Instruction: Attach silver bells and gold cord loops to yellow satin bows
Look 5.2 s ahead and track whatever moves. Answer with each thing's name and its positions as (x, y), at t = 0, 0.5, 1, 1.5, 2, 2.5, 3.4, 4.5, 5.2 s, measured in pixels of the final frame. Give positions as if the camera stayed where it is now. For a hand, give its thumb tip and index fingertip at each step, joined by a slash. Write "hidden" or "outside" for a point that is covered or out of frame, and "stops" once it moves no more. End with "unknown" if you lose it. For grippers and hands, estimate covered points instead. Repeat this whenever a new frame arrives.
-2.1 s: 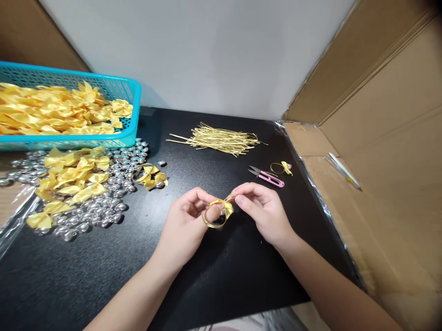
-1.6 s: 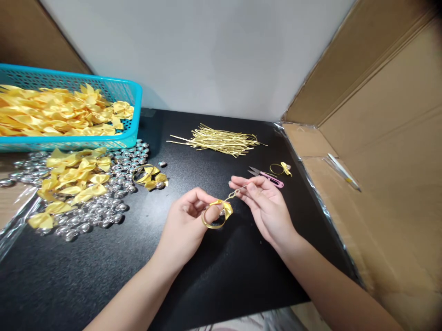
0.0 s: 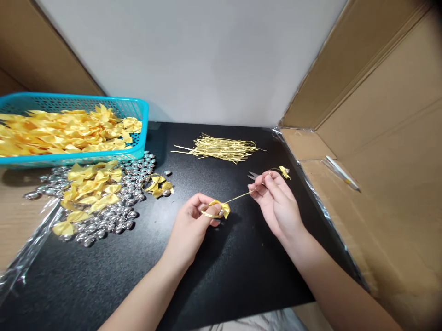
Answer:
yellow satin bow with silver bell and gold cord loop: (223, 209) (231, 212) (234, 213) (239, 218) (233, 214) (233, 213) (230, 212) (230, 214) (231, 217)
left hand: (225, 204)/(217, 209) (231, 209)/(222, 215) (230, 218)/(222, 224) (237, 219)/(236, 220) (231, 211)/(231, 213) (229, 211)/(228, 216) (237, 214)/(228, 215) (229, 213)/(225, 215) (229, 218)/(226, 220)
right hand: (265, 175)/(265, 178) (273, 171)/(274, 174) (281, 178)/(284, 185) (252, 187)/(255, 190) (236, 209)/(240, 210) (243, 200)/(246, 202) (235, 204)/(239, 204) (238, 202)/(238, 208) (241, 206)/(242, 212)

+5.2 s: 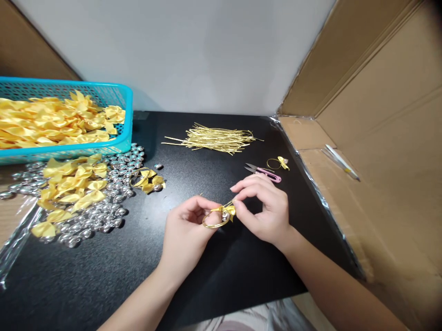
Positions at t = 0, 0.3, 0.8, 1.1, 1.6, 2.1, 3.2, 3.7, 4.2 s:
yellow satin bow with silver bell and gold cord loop: (227, 211) (226, 212) (227, 212) (228, 208) (227, 208) (225, 208) (225, 205) (225, 207) (229, 220)
left hand: (224, 212)/(221, 215) (221, 217)/(222, 218) (225, 212)/(218, 218) (222, 203)/(218, 210) (232, 210)/(228, 208) (227, 208)/(219, 212) (226, 205)/(222, 203) (226, 204)/(225, 204) (230, 209)/(216, 203)
right hand: (237, 200)/(238, 206) (238, 201)/(239, 206) (236, 202)/(240, 210) (237, 199)/(243, 204) (237, 200)/(242, 205) (236, 199)/(242, 205) (232, 199)/(227, 193) (266, 171)/(259, 170) (263, 172)/(258, 171)

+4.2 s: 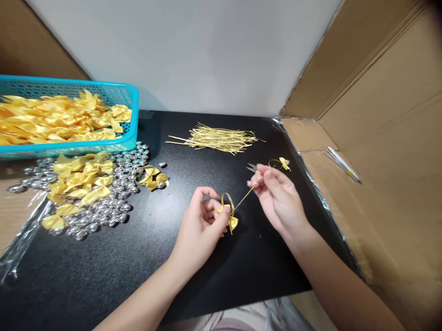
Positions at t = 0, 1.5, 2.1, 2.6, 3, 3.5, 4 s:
yellow satin bow with silver bell and gold cord loop: (230, 218) (231, 212) (237, 215) (231, 209) (232, 210) (226, 219) (226, 218)
left hand: (231, 207)/(218, 201) (233, 210)/(235, 204) (241, 215)/(241, 199) (231, 210)/(226, 202) (221, 215)/(220, 221) (218, 213)/(212, 214) (218, 210)/(214, 202)
right hand: (265, 172)/(259, 171) (265, 172)/(262, 170) (274, 166)/(269, 165) (241, 203)/(239, 199) (236, 211)/(233, 211) (237, 225)/(235, 236) (230, 226)/(237, 240)

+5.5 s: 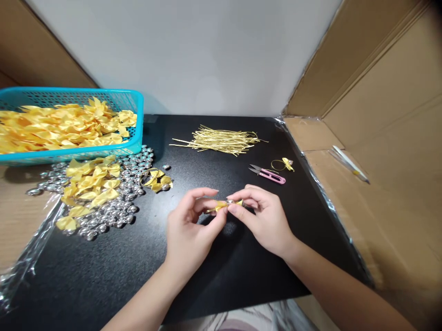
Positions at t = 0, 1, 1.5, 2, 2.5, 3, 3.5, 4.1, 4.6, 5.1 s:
left hand: (227, 210)/(215, 196) (227, 203)/(219, 187) (225, 202)/(224, 200) (224, 207)/(225, 203) (226, 214)/(225, 206) (228, 212)/(229, 200) (231, 211)/(229, 197) (224, 210)/(227, 213) (225, 216)/(235, 219) (207, 201)/(211, 201)
right hand: (228, 206)/(227, 203) (230, 202)/(226, 198) (230, 205)/(230, 208) (233, 207)/(233, 210) (233, 208)/(232, 211) (231, 207)/(230, 210) (233, 202)/(234, 212) (231, 204)/(235, 214) (231, 198)/(238, 210) (234, 205)/(230, 209)

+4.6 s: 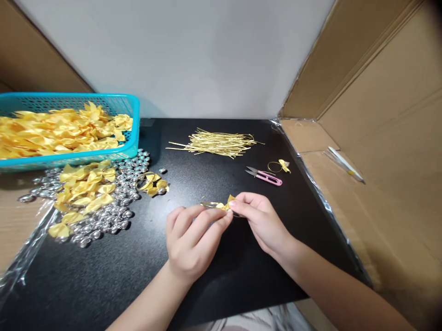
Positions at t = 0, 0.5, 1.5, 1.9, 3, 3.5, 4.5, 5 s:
yellow satin bow with silver bell and gold cord loop: (227, 205) (224, 212) (231, 219) (224, 215) (226, 202) (227, 199) (230, 202) (231, 201)
left hand: (221, 219)/(231, 223) (202, 205)/(207, 205) (231, 219)/(231, 209) (224, 217)/(227, 215) (221, 202)/(218, 204) (221, 203)/(218, 205) (226, 205)/(225, 209) (226, 203)/(225, 209)
right hand: (226, 202)/(234, 213) (229, 208)/(225, 213) (249, 183)/(243, 180) (245, 182)/(242, 179) (246, 184)/(243, 184) (247, 191)/(243, 193) (242, 182)/(243, 185) (246, 176)/(248, 176)

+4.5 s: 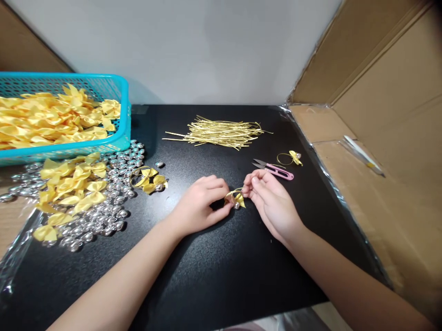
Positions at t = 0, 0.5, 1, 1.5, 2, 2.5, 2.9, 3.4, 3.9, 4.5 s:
yellow satin bow with silver bell and gold cord loop: (238, 200) (239, 199) (240, 201) (240, 211) (236, 212) (236, 198) (236, 191) stops
left hand: (233, 202)/(231, 207) (233, 201)/(231, 207) (233, 201)/(229, 205) (236, 217)/(233, 218) (235, 212)/(222, 212) (232, 201)/(222, 201) (227, 197)/(223, 205) (230, 203)/(232, 212) (223, 189)/(220, 189) (238, 191)/(236, 189)
right hand: (251, 177)/(252, 181) (257, 170)/(258, 170) (253, 177)/(254, 177) (239, 205)/(241, 208) (242, 207)/(248, 219) (246, 194)/(248, 204) (244, 195)/(246, 204) (239, 194)/(239, 205) (238, 191)/(241, 199) (238, 192)/(238, 201)

